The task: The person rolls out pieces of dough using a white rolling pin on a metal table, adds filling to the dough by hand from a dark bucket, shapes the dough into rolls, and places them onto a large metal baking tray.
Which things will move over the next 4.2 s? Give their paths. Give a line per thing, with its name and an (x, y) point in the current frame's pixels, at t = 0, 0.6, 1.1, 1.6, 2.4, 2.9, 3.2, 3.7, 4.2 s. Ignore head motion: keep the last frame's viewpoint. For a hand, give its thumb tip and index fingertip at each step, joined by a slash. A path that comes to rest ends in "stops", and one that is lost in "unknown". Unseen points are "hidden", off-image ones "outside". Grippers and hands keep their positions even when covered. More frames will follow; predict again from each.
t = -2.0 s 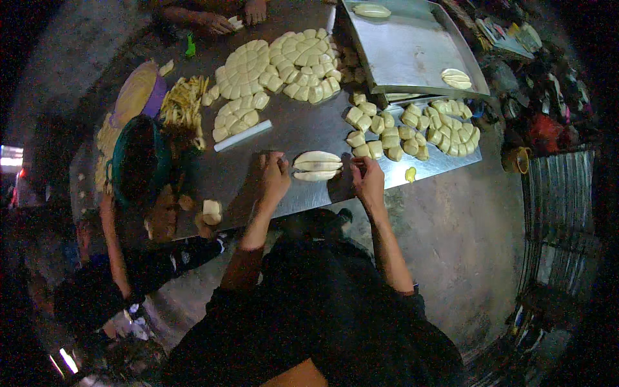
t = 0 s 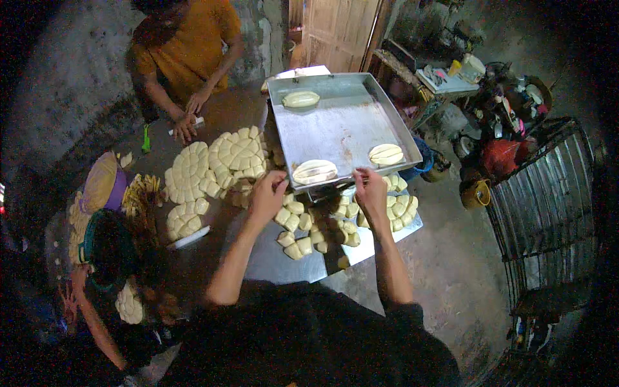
pale dough piece: hidden hidden (142, 286) (142, 286) (194, 241) (250, 239) (224, 297) (138, 257) (130, 257)
left hand: (286, 184)/(284, 177) (285, 177)/(282, 165) (240, 310)/(231, 295) (124, 284)/(108, 284) (192, 304)/(173, 305) (238, 269)/(218, 256) (243, 310)/(221, 283) (168, 267)/(157, 262) (176, 268)/(167, 261)
right hand: (356, 174)/(358, 171) (334, 274)/(343, 253) (226, 272)/(227, 252) (222, 273)/(217, 248) (185, 247)/(187, 238) (244, 250)/(234, 235) (203, 296)/(193, 257) (129, 260)/(126, 253) (124, 260)/(117, 262)

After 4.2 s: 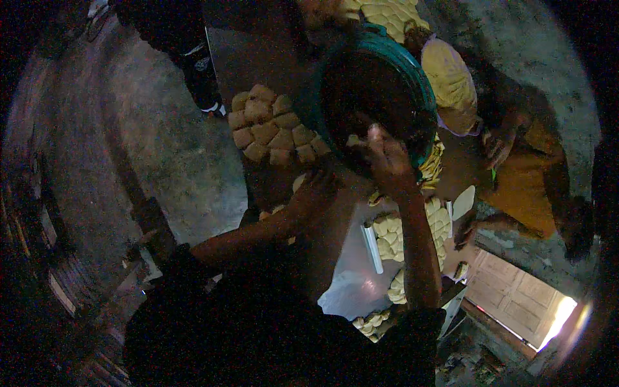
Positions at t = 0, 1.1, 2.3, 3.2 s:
pale dough piece: (358, 142) (348, 353) (348, 350) (329, 279)
yellow banana strip: hidden (344, 378) (355, 358) hidden
left hand: (329, 195)/(338, 180) (340, 355)/(347, 343) (345, 350)/(354, 348) (343, 277)/(357, 251)
right hand: (364, 148)/(360, 126) (365, 372)/(374, 358) (345, 360)/(355, 351) (337, 277)/(358, 280)

